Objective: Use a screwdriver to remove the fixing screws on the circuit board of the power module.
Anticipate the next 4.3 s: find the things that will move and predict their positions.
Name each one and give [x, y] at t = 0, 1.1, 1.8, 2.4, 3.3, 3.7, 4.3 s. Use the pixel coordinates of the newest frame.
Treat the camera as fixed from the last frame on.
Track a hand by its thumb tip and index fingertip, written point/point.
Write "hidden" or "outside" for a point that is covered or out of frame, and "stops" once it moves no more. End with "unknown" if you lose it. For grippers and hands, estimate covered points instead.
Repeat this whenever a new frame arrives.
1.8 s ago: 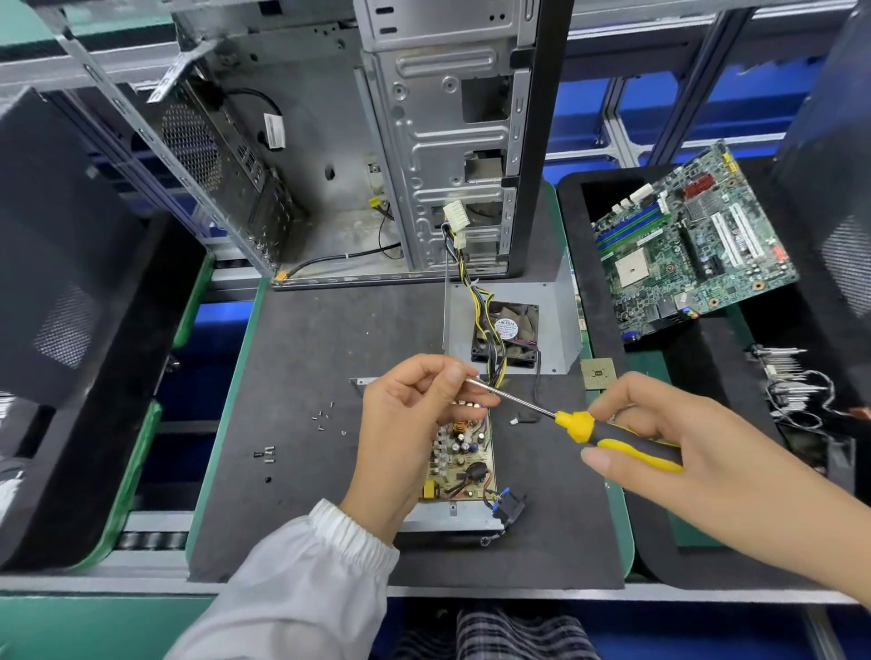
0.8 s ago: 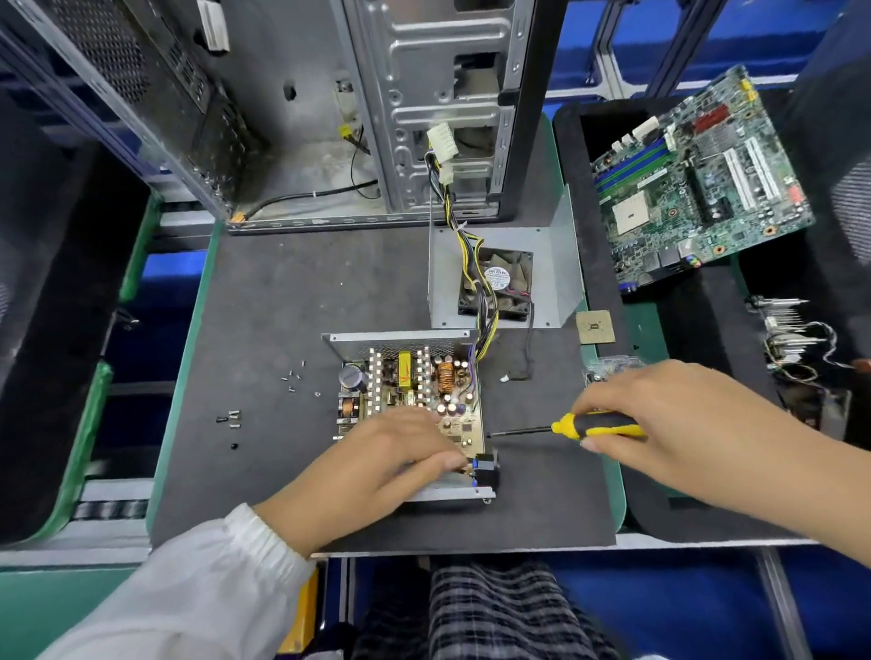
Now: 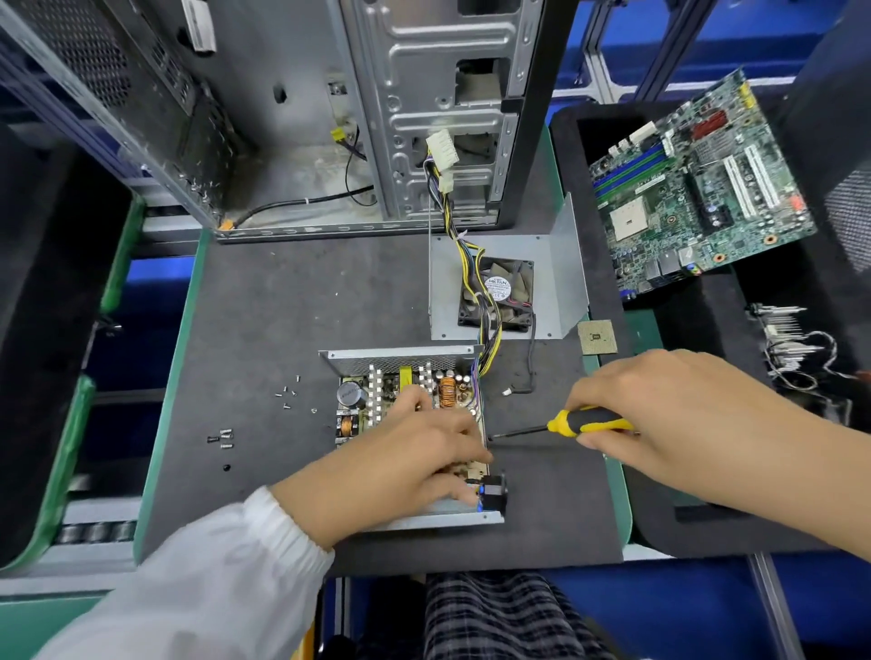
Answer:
yellow and black screwdriver: [565, 423] [582, 449] [574, 461] [535, 461] [595, 450] [590, 450] [599, 452]
small silver screw: [491, 437] [487, 432] [483, 388] [449, 394] [497, 423] [501, 423] [508, 421]
left hand: [490, 489]/[506, 446] [451, 474]/[418, 463] [429, 519]/[450, 350] [437, 491]/[439, 345] [493, 547]/[511, 456] [512, 511]/[492, 467] [524, 488]/[518, 443]
right hand: [559, 427]/[553, 405] [593, 466]/[591, 446] [583, 491]/[582, 482] [541, 495]/[546, 486] [614, 471]/[622, 469] [615, 473]/[610, 461] [607, 459]/[615, 454]

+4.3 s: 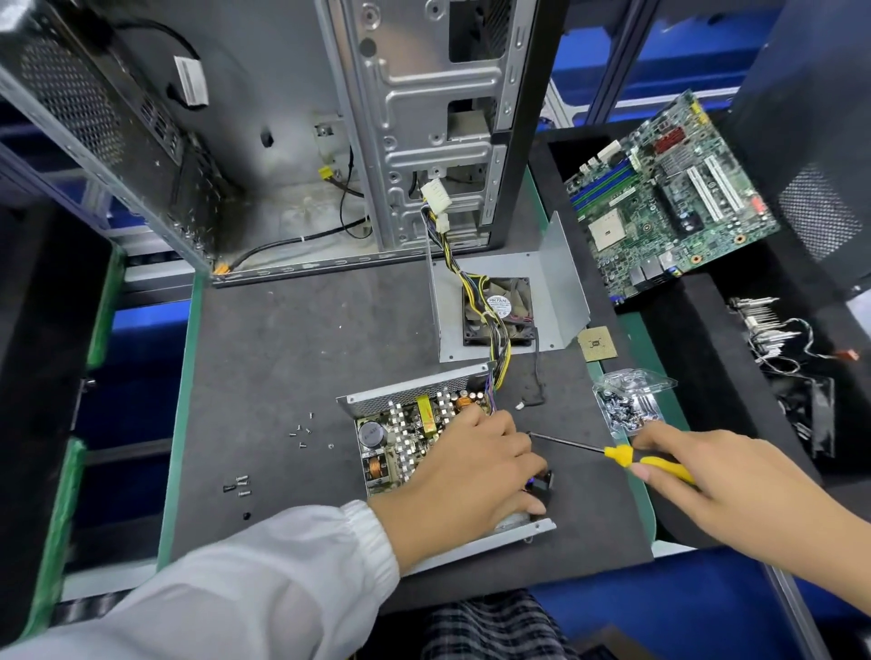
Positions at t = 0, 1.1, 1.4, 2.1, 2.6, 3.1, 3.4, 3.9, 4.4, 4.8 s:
yellow and black screwdriver: [621, 455] [626, 465] [618, 459] [613, 478] [606, 485] [605, 492] [617, 500] [599, 486] stops
small silver screw: [528, 434] [541, 439] [529, 434] [518, 471] [521, 482] [521, 492] [532, 493] [526, 478] stops
left hand: [554, 499]/[539, 455] [528, 458]/[563, 420] [456, 491]/[465, 518] [476, 493]/[465, 444] [482, 485]/[459, 405] [485, 485]/[457, 420] stops
right hand: [631, 460]/[635, 454] [634, 468]/[641, 466] [626, 464]/[638, 465] [621, 486]/[625, 477] [608, 488]/[624, 486] [606, 492]/[628, 484] [619, 501]/[639, 495] [602, 483]/[622, 481] [611, 485]/[628, 484] [610, 484]/[624, 482]

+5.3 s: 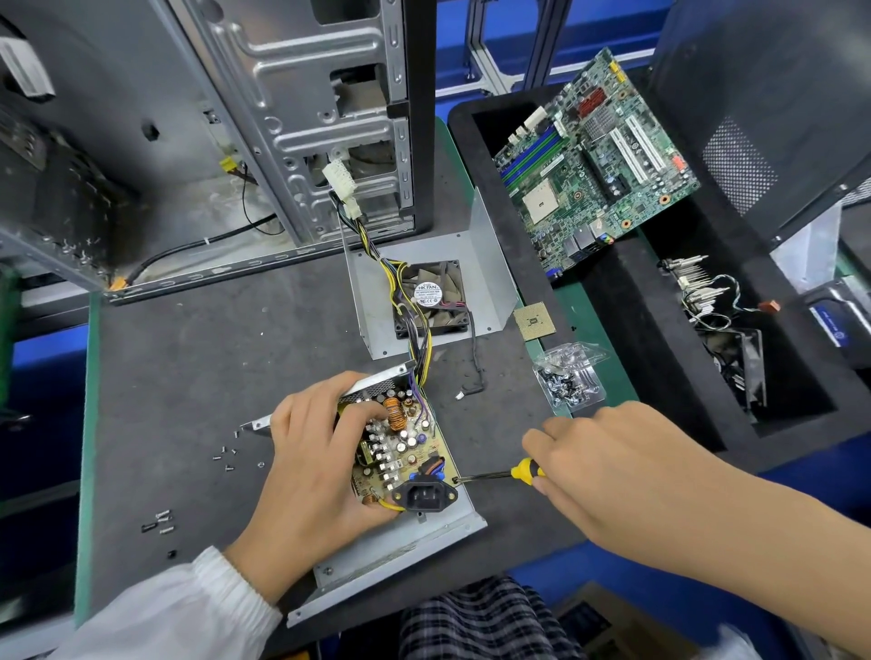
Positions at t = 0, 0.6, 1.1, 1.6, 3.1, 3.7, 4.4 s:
yellow and black screwdriver: [524, 471] [486, 444] [480, 442] [475, 447] hidden hidden [499, 434]
left hand: [422, 494]/[385, 416] [423, 497]/[386, 415] [424, 495]/[385, 419] [425, 496]/[381, 424] [415, 494]/[381, 424] [409, 497]/[379, 423] [422, 538]/[386, 412]
right hand: [537, 466]/[547, 463] [491, 413]/[515, 419] [487, 413]/[438, 398] [481, 412]/[435, 389] [475, 424]/[483, 445] [501, 408]/[517, 441] [490, 403]/[546, 432]

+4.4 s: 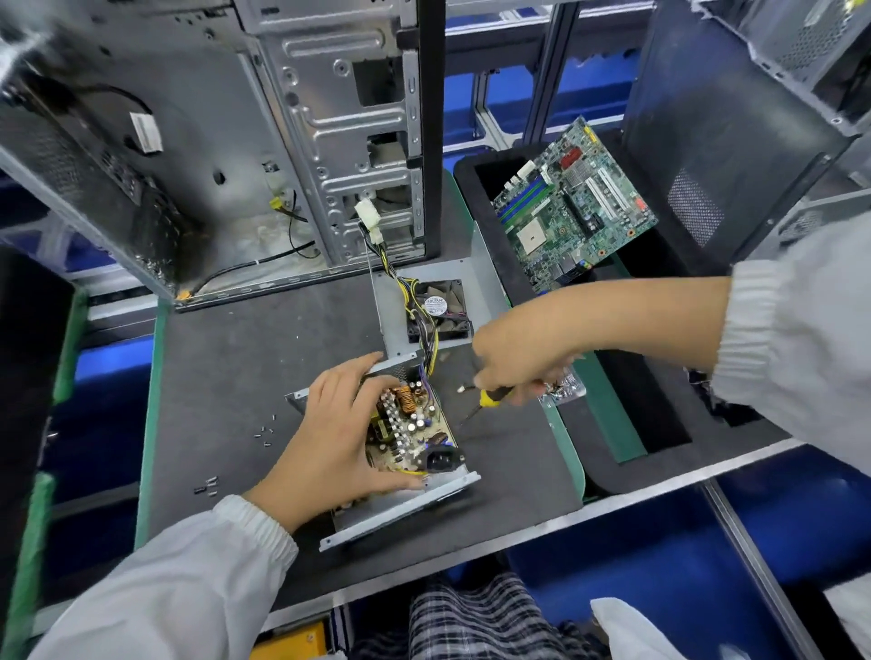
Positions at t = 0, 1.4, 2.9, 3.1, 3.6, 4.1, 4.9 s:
yellow and black screwdriver: [490, 397] [374, 375] [493, 302] [501, 297] [570, 321] [625, 291] [488, 355]
open power supply module with circuit board and cables: [385, 444] [390, 447] [390, 447] [390, 447] [423, 446] [399, 440] [392, 452]
small silver screw: hidden [236, 449] [391, 281] [394, 266] [480, 284] [535, 237] [434, 368]
left hand: [429, 486]/[401, 392] [217, 457]/[217, 459] [390, 292]/[405, 282] [352, 278]/[397, 281] [439, 310]/[430, 307] [424, 357]/[422, 359] [347, 380]/[357, 383]
right hand: [483, 376]/[525, 392] [372, 373]/[407, 380] [508, 304]/[496, 337] [517, 302]/[509, 335] [588, 326]/[582, 360] [663, 290]/[621, 332] [485, 354]/[500, 354]

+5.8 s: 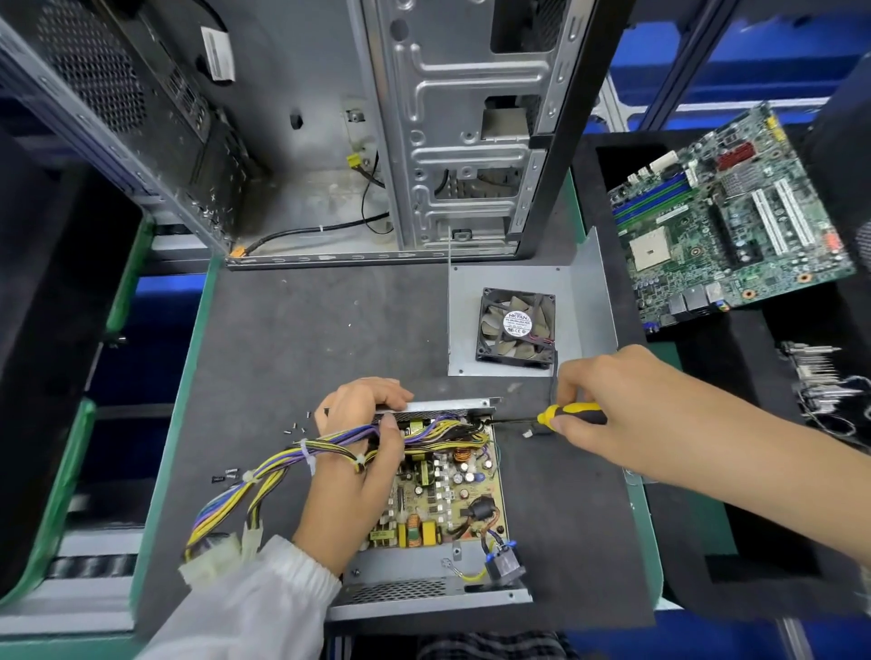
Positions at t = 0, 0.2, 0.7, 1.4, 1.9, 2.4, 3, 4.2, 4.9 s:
yellow and black screwdriver: [551, 418] [550, 418] [532, 410] [529, 403] [523, 399] [526, 394] [510, 410] [628, 396] [665, 419]
left hand: [387, 411]/[408, 404] [386, 411]/[407, 407] [387, 411]/[405, 407] [386, 412]/[405, 406] [388, 413]/[404, 408] [389, 413]/[405, 408] [388, 412]/[405, 407] [458, 391]/[447, 403] [489, 358]/[491, 345]
right hand: [543, 412]/[566, 413] [541, 409]/[565, 412] [532, 383]/[553, 389] [561, 383]/[524, 364] [560, 376]/[546, 381] [587, 363]/[548, 369] [567, 371]/[561, 392] [616, 399]/[691, 425] [658, 433]/[695, 416]

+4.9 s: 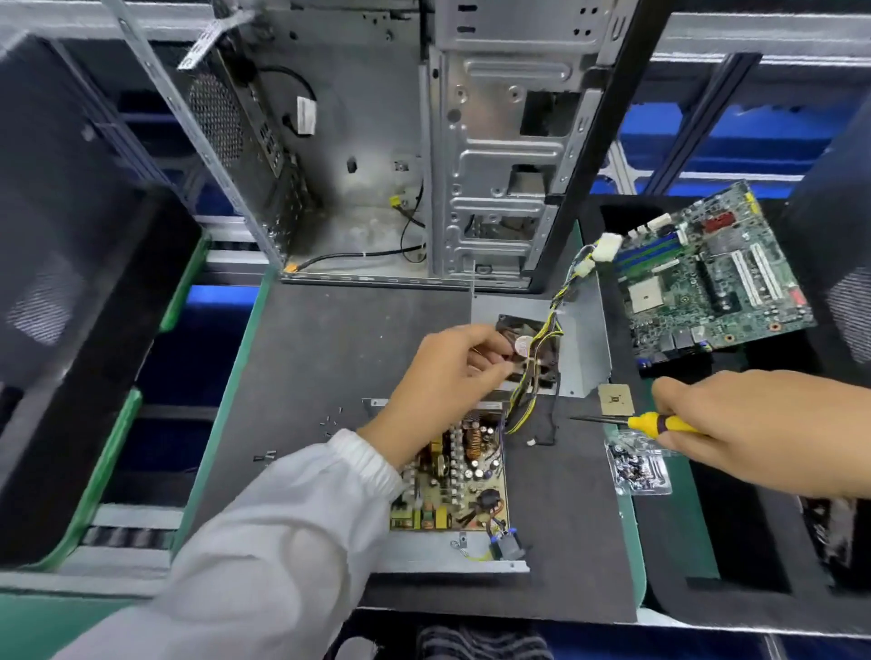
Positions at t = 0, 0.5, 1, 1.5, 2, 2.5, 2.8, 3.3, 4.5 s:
yellow and black screwdriver: [646, 423] [486, 398] [446, 400] [452, 419] [476, 436] [671, 464] [667, 497] [644, 464] [688, 414]
left hand: [504, 367]/[507, 357] [269, 412]/[272, 411] [270, 436]/[272, 436] [358, 438]/[358, 433] [312, 411]/[311, 402] [360, 371]/[370, 372] [505, 376]/[518, 381] [527, 401]/[539, 407] [560, 432]/[566, 437]
right hand: [640, 434]/[670, 422] [509, 411]/[518, 387] [439, 369]/[459, 351] [447, 432]/[467, 410] [471, 451]/[488, 434] [653, 471]/[678, 482] [706, 557]/[683, 517] [694, 507]/[660, 477] [647, 428]/[616, 427]

